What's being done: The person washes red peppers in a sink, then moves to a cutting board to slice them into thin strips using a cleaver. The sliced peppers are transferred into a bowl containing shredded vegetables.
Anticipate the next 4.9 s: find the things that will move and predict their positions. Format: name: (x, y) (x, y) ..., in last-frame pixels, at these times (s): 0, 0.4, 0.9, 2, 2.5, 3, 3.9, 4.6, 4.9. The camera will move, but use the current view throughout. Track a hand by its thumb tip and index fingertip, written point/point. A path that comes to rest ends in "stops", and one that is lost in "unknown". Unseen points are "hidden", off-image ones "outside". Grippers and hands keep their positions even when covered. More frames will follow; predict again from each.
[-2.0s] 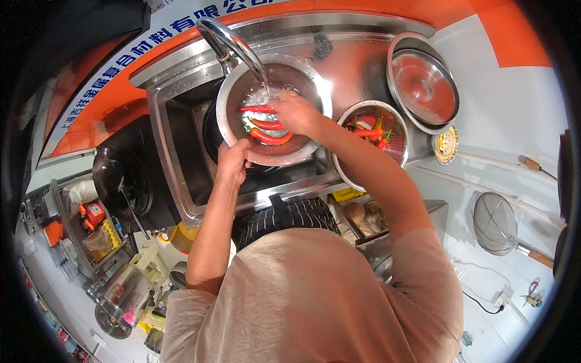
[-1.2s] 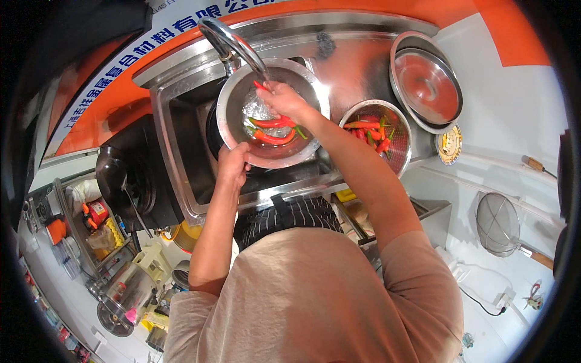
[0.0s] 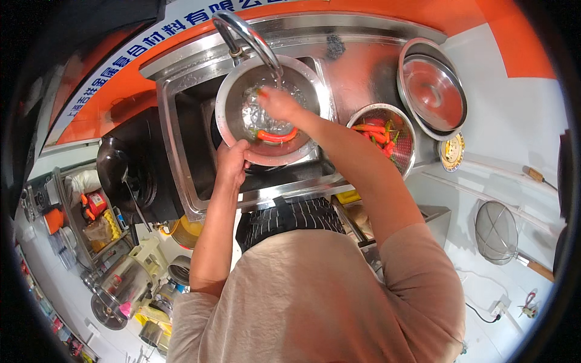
steel basin: (272, 111) (278, 113) (285, 112) (280, 114) (278, 110) (266, 109) (224, 158) (231, 148) (219, 149)
red chili pepper: (265, 94) (284, 106) (337, 103) hidden hidden hidden hidden hidden hidden
curved red chili pepper: (277, 138) (277, 138) (277, 138) (281, 99) (296, 105) (265, 85) (230, 70) (269, 107) (268, 107)
left hand: (248, 141)/(246, 139) (251, 143)/(249, 142) (256, 140)/(253, 139) (252, 143)/(250, 141) (253, 140)/(249, 139) (244, 142)/(242, 140) (202, 187)/(201, 187) (227, 180)/(235, 182) (231, 178)/(249, 175)
right hand: (262, 105)/(259, 98) (268, 83)/(265, 85) (321, 94)/(329, 103) (265, 85)/(265, 87) (277, 80)/(279, 88) (260, 78)/(264, 85) (235, 81)/(237, 71) (266, 116)/(271, 103) (280, 131)/(279, 125)

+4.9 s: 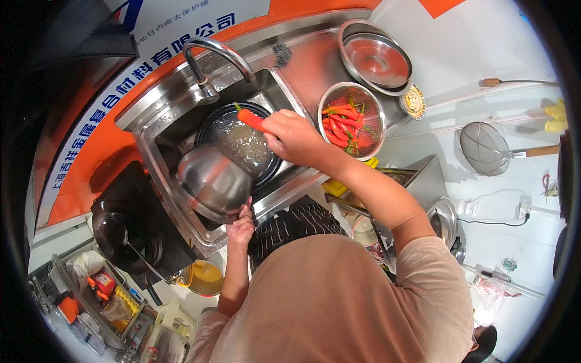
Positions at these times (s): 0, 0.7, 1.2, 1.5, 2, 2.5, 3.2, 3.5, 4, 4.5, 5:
steel basin: (214, 183) (185, 185) (177, 182) (171, 181) (200, 147) (235, 262) (287, 359) outside hidden hidden hidden
steel colander: (351, 122) (351, 122) (339, 120) (344, 126) (340, 205) (326, 276) (321, 353) outside outside (387, 349) (415, 318)
curved red chili pepper: (254, 121) (339, 117) hidden hidden hidden hidden hidden hidden hidden hidden hidden
left hand: (234, 206)/(250, 197) (229, 187)/(234, 175) (226, 188)/(235, 174) (219, 192)/(228, 181) (194, 187)/(197, 184) (298, 251)/(302, 243) (324, 341)/(325, 337) (327, 358)/(330, 353) (346, 362)/(348, 358) (381, 341)/(382, 338) (405, 315)/(407, 310)
right hand: (271, 138)/(268, 133) (347, 130)/(349, 123) (363, 141)/(361, 143) (365, 154)/(362, 154) (363, 247)/(356, 243) (334, 306)/(330, 302) outside/(305, 362) outside outside (381, 360)/(379, 359) (413, 327)/(412, 324)

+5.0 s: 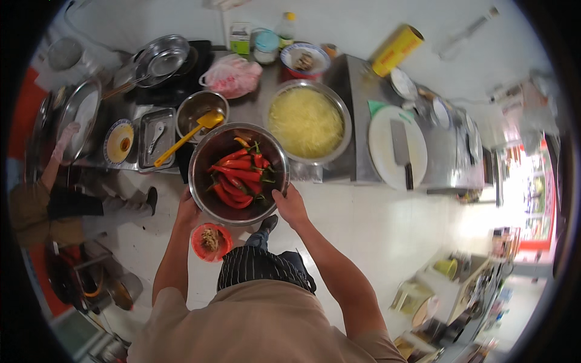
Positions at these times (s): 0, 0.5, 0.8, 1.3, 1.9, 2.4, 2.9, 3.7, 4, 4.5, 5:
steel colander: (239, 173) (233, 156) (231, 158) (227, 157) (237, 146) stops
red chili pepper: hidden hidden hidden hidden hidden (238, 134) (223, 112) (403, 154) (405, 153) (402, 152) (400, 152)
steel bowl of shredded vegetables: (307, 123) (307, 123) (307, 123) (304, 121) (305, 105) stops
black-handled cleaver: (402, 150) (402, 150) (402, 150) (402, 150) (402, 150) (402, 150) (402, 150) (419, 160) (412, 167) (408, 157) (423, 157)
green pepper stem: hidden hidden hidden hidden hidden hidden hidden (399, 156) (401, 154) (403, 149) (396, 140)
left hand: (200, 189)/(201, 181) (187, 168)/(194, 164) (185, 179)/(193, 176) (197, 183)/(207, 176) (213, 184)/(222, 178) (233, 152)/(236, 138) (215, 120)/(215, 109) (388, 162)/(394, 155) (389, 158)/(396, 155) (389, 155)/(394, 146) (392, 147)/(389, 148)
right hand: (276, 191)/(277, 186) (264, 182)/(263, 179) (280, 178)/(276, 175) (325, 155)/(316, 162) (335, 129)/(328, 134) (361, 172)/(360, 177) (400, 179)/(407, 174) (422, 190)/(419, 194) (418, 197)/(416, 200) (415, 186)/(411, 189) (429, 181)/(427, 187)

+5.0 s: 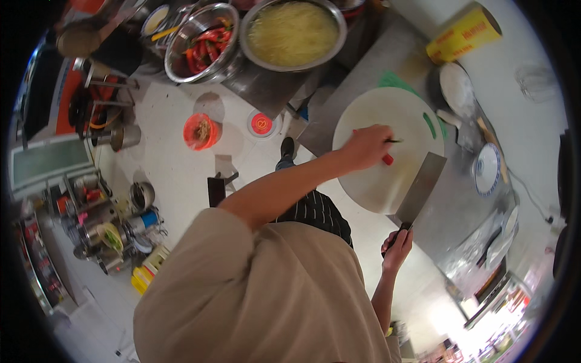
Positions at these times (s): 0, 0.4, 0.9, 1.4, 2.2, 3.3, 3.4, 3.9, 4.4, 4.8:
red chili pepper: (385, 157) (385, 157) (383, 155) (383, 170) (380, 172) (378, 169) stops
black-handled cleaver: (418, 193) (408, 179) (411, 196) (404, 200) (406, 204) (405, 194) (402, 194) (398, 198) (400, 197) (403, 194)
left hand: (383, 145)/(380, 144) (206, 135)/(205, 138) (374, 169)/(384, 165) (363, 175)/(377, 173) (368, 167)/(382, 165) (351, 161)/(367, 154) (360, 175)/(377, 171) (362, 180)/(379, 176) stops
right hand: (404, 229)/(398, 233) (400, 217)/(396, 220) (387, 228)/(386, 231) (377, 234)/(374, 240) (380, 233)/(374, 240) (381, 230)/(378, 236) (379, 231)/(376, 237) (376, 233)/(370, 240) (377, 232)/(371, 240) (379, 231)/(375, 236)

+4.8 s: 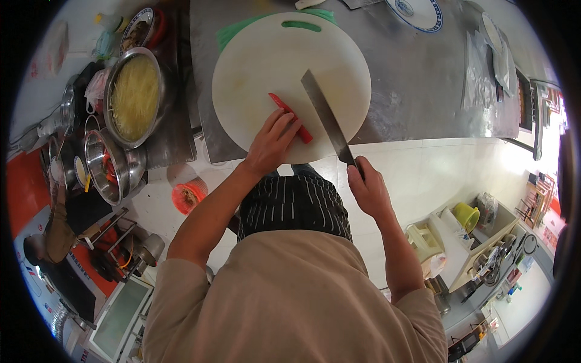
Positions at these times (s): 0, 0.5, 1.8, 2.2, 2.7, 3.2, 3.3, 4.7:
red chili pepper: (291, 118) (291, 122) (288, 123) (285, 122) (283, 122) (283, 124) (284, 125) (289, 106)
black-handled cleaver: (328, 119) (305, 128) (291, 116) (299, 124) (305, 127) (300, 124) (301, 125) (313, 108)
left hand: (292, 138)/(300, 122) (293, 146)/(296, 127) (295, 149)/(294, 129) (290, 146)/(289, 129) (282, 142)/(284, 131) (280, 139)/(284, 131) (280, 139)/(284, 130) (279, 121)/(288, 113)
right hand: (349, 169)/(353, 174) (339, 180)/(342, 178) (325, 160)/(328, 160) (335, 169)/(337, 167) (339, 166)/(338, 174) (337, 165)/(335, 168) (339, 162)/(340, 173) (346, 139)/(341, 155)

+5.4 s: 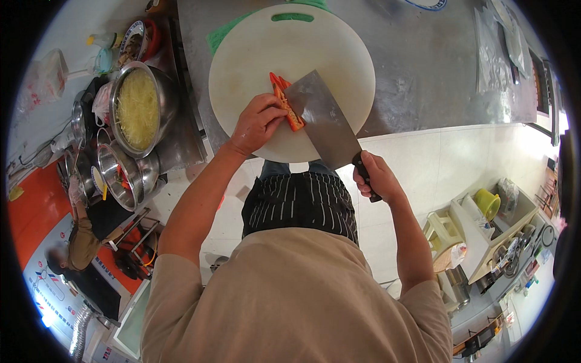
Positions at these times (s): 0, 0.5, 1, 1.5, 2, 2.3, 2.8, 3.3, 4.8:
black-handled cleaver: (325, 123) (320, 125) (324, 137) (321, 145) (327, 138) (343, 131) (346, 125) (337, 130) (360, 126)
pepper seed core: (291, 113) (289, 114) (287, 119) (284, 118) (272, 79) (198, 138) hidden hidden hidden
left hand: (280, 119)/(283, 113) (281, 124)/(280, 119) (278, 127)/(277, 122) (277, 125)/(277, 118) (273, 91)/(276, 84) (195, 142)/(199, 134) (202, 189)/(196, 183) (265, 95)/(269, 88) (275, 91)/(273, 87)
right hand: (360, 150)/(351, 166) (358, 154)/(351, 173) (360, 162)/(353, 182) (355, 170)/(350, 189) (364, 161)/(360, 180) (381, 146)/(385, 177) (385, 137)/(393, 171) (378, 146)/(376, 168) (396, 155)/(390, 175)

